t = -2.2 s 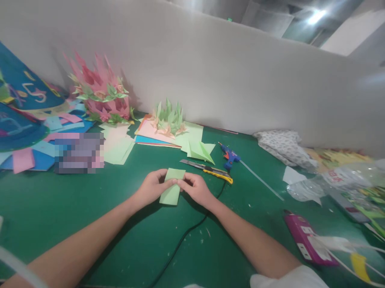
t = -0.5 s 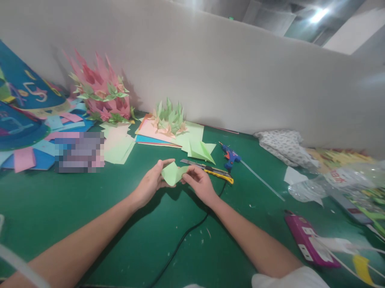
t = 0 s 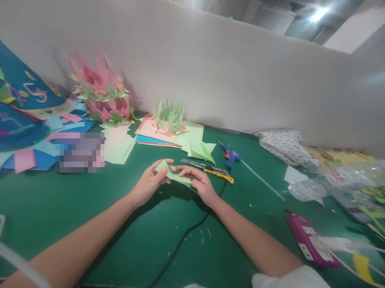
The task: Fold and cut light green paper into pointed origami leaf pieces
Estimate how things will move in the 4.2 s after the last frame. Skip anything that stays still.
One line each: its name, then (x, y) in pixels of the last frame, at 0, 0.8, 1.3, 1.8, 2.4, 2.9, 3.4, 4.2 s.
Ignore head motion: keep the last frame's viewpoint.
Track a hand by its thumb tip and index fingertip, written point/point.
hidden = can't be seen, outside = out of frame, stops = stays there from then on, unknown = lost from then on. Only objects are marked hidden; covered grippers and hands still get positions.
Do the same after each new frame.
light green origami paper: (173, 174) (172, 175) (171, 174) (174, 171) (175, 175) (172, 175) (173, 173) (175, 167)
left hand: (169, 167)/(173, 162) (175, 173)/(175, 165) (171, 168)/(167, 162) (171, 170)/(170, 162) (175, 174)/(175, 169) (169, 165)/(165, 165) (167, 166)/(163, 163) (172, 171)/(170, 166)
right hand: (185, 179)/(180, 177) (184, 174)/(184, 175) (189, 173)/(184, 170) (181, 180)/(176, 178) (182, 177)/(183, 179) (185, 184)/(177, 183) (184, 181)/(177, 179) (185, 176)/(187, 177)

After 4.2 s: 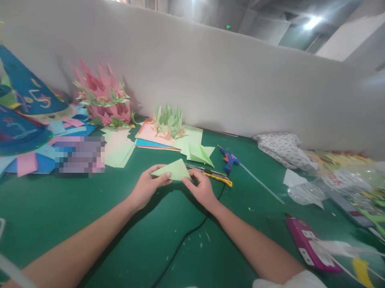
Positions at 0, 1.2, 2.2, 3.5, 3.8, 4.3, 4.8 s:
light green origami paper: (174, 170) (170, 185) (170, 174) (181, 186) (177, 186) (174, 191) (174, 192)
left hand: (171, 174)/(169, 169) (168, 168)/(185, 179) (164, 167)/(173, 162) (180, 185)/(173, 186) (177, 184)/(171, 183) (177, 181)/(174, 184) (176, 182)/(175, 185)
right hand: (184, 179)/(185, 181) (188, 178)/(180, 172) (183, 184)/(180, 184) (186, 186)/(188, 178) (179, 181)/(179, 182) (179, 181)/(179, 187) (177, 183)/(179, 188)

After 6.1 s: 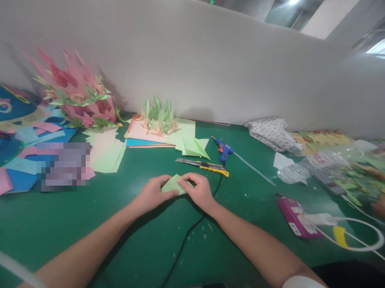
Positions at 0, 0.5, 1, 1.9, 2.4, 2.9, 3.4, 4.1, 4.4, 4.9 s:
light green origami paper: (174, 186) (176, 181) (173, 177) (177, 182) (182, 177) (183, 172) (182, 173) (180, 175) (177, 178) (178, 181)
left hand: (177, 191)/(175, 187) (174, 187)/(172, 185) (172, 182)/(169, 181) (173, 190)/(174, 186) (165, 182)/(166, 178) (170, 180)/(169, 167) (170, 181)/(169, 181) (171, 182)/(172, 175) (171, 178)/(171, 176) (173, 178)/(172, 178)
right hand: (180, 180)/(180, 184) (179, 189)/(180, 178) (184, 184)/(190, 175) (179, 191)/(185, 194) (183, 185)/(187, 187) (184, 183)/(184, 181) (184, 180)/(184, 178) (189, 176)/(191, 162) (185, 181)/(184, 176) (180, 183)/(179, 180)

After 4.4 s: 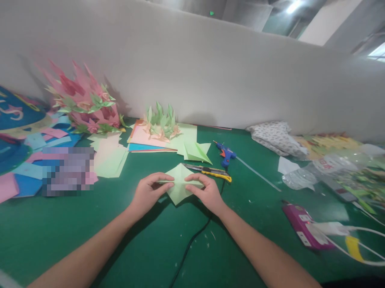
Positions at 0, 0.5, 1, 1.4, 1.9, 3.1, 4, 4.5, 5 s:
light green origami paper: (179, 183) (179, 186) (179, 186) (178, 192) (178, 199) (182, 206) (181, 241) (179, 240) (181, 231)
left hand: (172, 184)/(172, 181) (175, 184)/(174, 184) (175, 187)/(176, 187) (175, 190)/(177, 191) (176, 192)/(178, 194) (177, 193)/(179, 191) (174, 243)/(179, 219) (173, 232)/(178, 208) (174, 215)/(173, 215)
right hand: (186, 186)/(186, 181) (182, 188)/(181, 185) (181, 187)/(180, 184) (182, 190)/(179, 190) (183, 192)/(181, 193) (182, 194)/(181, 196) (191, 207)/(183, 208) (184, 219)/(180, 213) (191, 224)/(176, 200)

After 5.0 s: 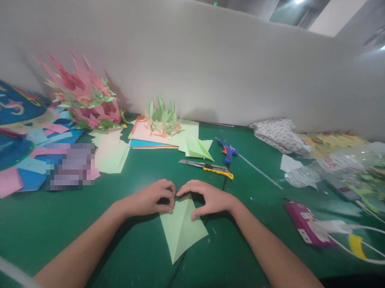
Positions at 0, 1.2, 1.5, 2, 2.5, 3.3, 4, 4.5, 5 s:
light green origami paper: (182, 226) (180, 181) (178, 180) (179, 183) (180, 192) (176, 192) (179, 194) (175, 190) (174, 190)
left hand: (175, 210)/(174, 211) (169, 172)/(172, 171) (171, 178)/(174, 172) (173, 180)/(174, 180) (172, 179)/(174, 179) (177, 186)/(176, 183) (178, 184)/(175, 186) (177, 180)/(174, 180) (177, 179)/(174, 180)
right hand: (192, 220)/(177, 196) (186, 177)/(182, 165) (183, 178)/(182, 167) (181, 180)/(179, 171) (182, 180)/(177, 176) (181, 182)/(179, 179) (180, 183)/(179, 184) (177, 184)/(175, 182) (178, 181)/(178, 184)

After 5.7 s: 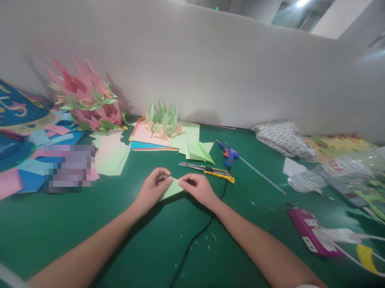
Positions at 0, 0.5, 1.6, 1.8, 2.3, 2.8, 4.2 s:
light green origami paper: (173, 188) (174, 188) (173, 181) (176, 185) (174, 198) (171, 194) (175, 183)
left hand: (173, 178)/(170, 177) (177, 184)/(175, 179) (173, 178)/(170, 171) (176, 182)/(173, 176) (177, 181)/(175, 185) (172, 176)/(168, 183) (177, 180)/(173, 180)
right hand: (179, 183)/(178, 183) (181, 180)/(177, 173) (177, 189)/(181, 193) (178, 185)/(184, 195) (178, 195)/(189, 200) (175, 198)/(187, 203) (187, 175)/(186, 164)

